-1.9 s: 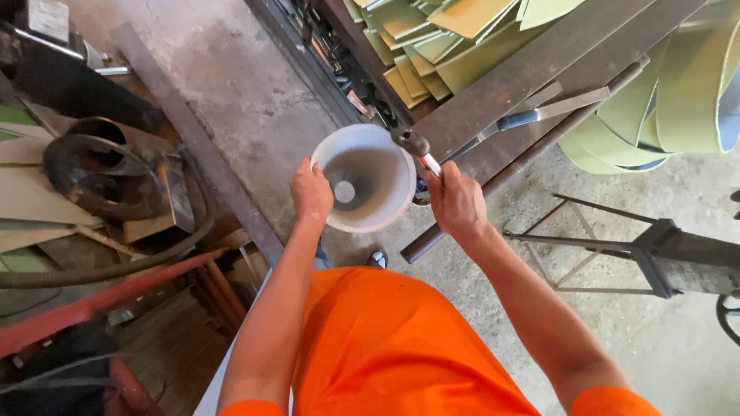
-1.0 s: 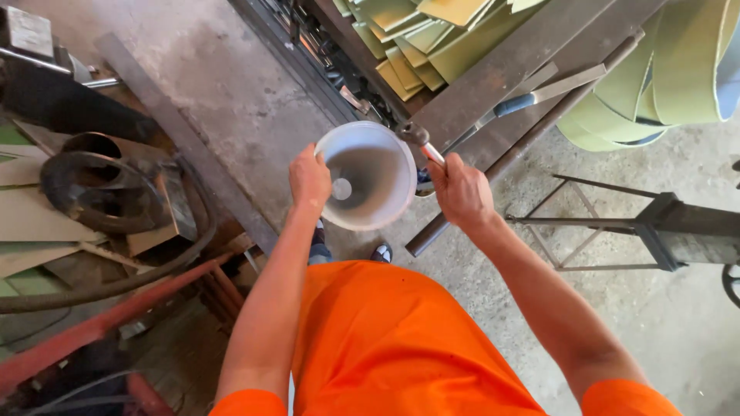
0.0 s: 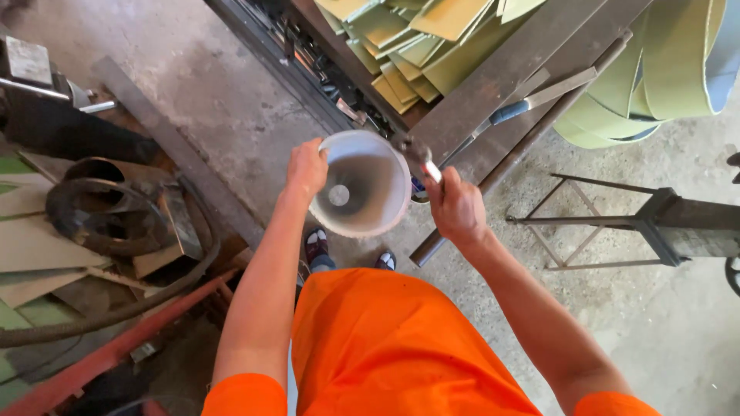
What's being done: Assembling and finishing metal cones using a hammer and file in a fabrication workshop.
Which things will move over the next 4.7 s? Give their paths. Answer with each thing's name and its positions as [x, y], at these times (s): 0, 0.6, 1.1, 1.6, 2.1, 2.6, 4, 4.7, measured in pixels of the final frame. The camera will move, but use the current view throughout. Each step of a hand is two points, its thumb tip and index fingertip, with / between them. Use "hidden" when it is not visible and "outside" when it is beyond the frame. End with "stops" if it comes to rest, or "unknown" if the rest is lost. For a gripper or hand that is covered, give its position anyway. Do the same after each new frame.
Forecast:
gray metal cone: [358, 184] [358, 186] [359, 190] [361, 192] [360, 193] [365, 194] [358, 188] [366, 199]
ball-peen hammer: [430, 169] [431, 188] [434, 186] [443, 180] [433, 185] [439, 169] [427, 179] [439, 195]
left hand: [326, 151]/[326, 144] [332, 151]/[328, 142] [328, 212]/[316, 185] [327, 217]/[318, 192] [324, 217]/[316, 193] [328, 215]/[321, 194] [315, 182]/[320, 166] [322, 189]/[326, 173]
right hand: [425, 181]/[444, 191] [407, 188]/[414, 203] [418, 189]/[421, 203] [437, 193]/[454, 204] [440, 191]/[453, 196] [440, 186]/[452, 190] [437, 189]/[447, 193] [435, 199]/[449, 205]

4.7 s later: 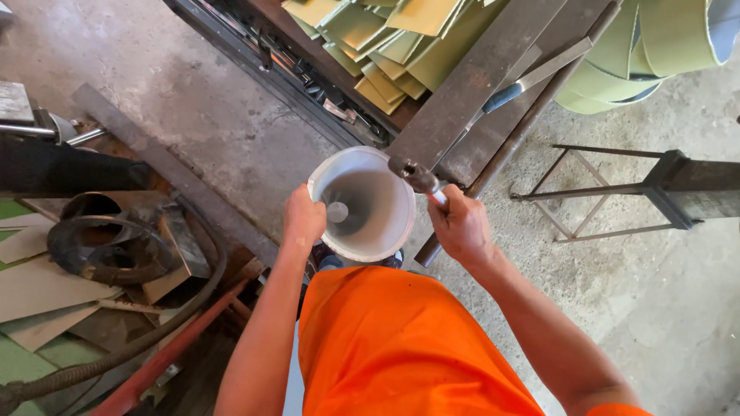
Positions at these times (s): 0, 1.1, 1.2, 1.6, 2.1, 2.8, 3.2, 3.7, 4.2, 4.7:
ball-peen hammer: [436, 195] [429, 181] [435, 170] [426, 192] [425, 196] [427, 187] [436, 170] [436, 184] [433, 172] [423, 173]
left hand: [316, 201]/[318, 183] [319, 189]/[324, 177] [319, 185]/[325, 178] [317, 183]/[325, 174] [331, 188]/[326, 172] [327, 226]/[316, 196] [327, 227]/[315, 198] [328, 226]/[321, 198] stops
right hand: [433, 200]/[447, 205] [436, 190]/[447, 192] [437, 189]/[449, 192] [433, 199]/[443, 200] [406, 204]/[418, 222] [435, 197]/[448, 197] [444, 189]/[455, 187] [437, 187]/[449, 187] stops

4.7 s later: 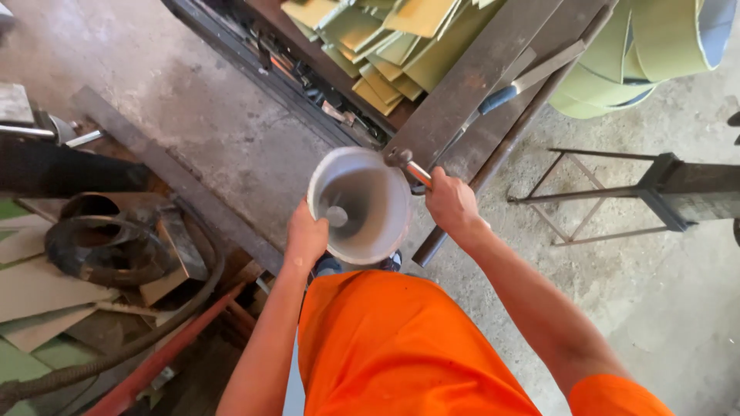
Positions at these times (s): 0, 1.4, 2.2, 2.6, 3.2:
ball-peen hammer: [420, 174] [447, 167] [436, 186] [434, 183] [429, 181]
left hand: [322, 220]/[321, 195] [317, 206]/[320, 193] [315, 189]/[319, 183] [318, 183]/[321, 180] [322, 188]/[323, 184]
right hand: [431, 186]/[441, 186] [446, 184]/[457, 189] [446, 195]/[457, 195] [442, 198]/[453, 198] [439, 194]/[449, 192]

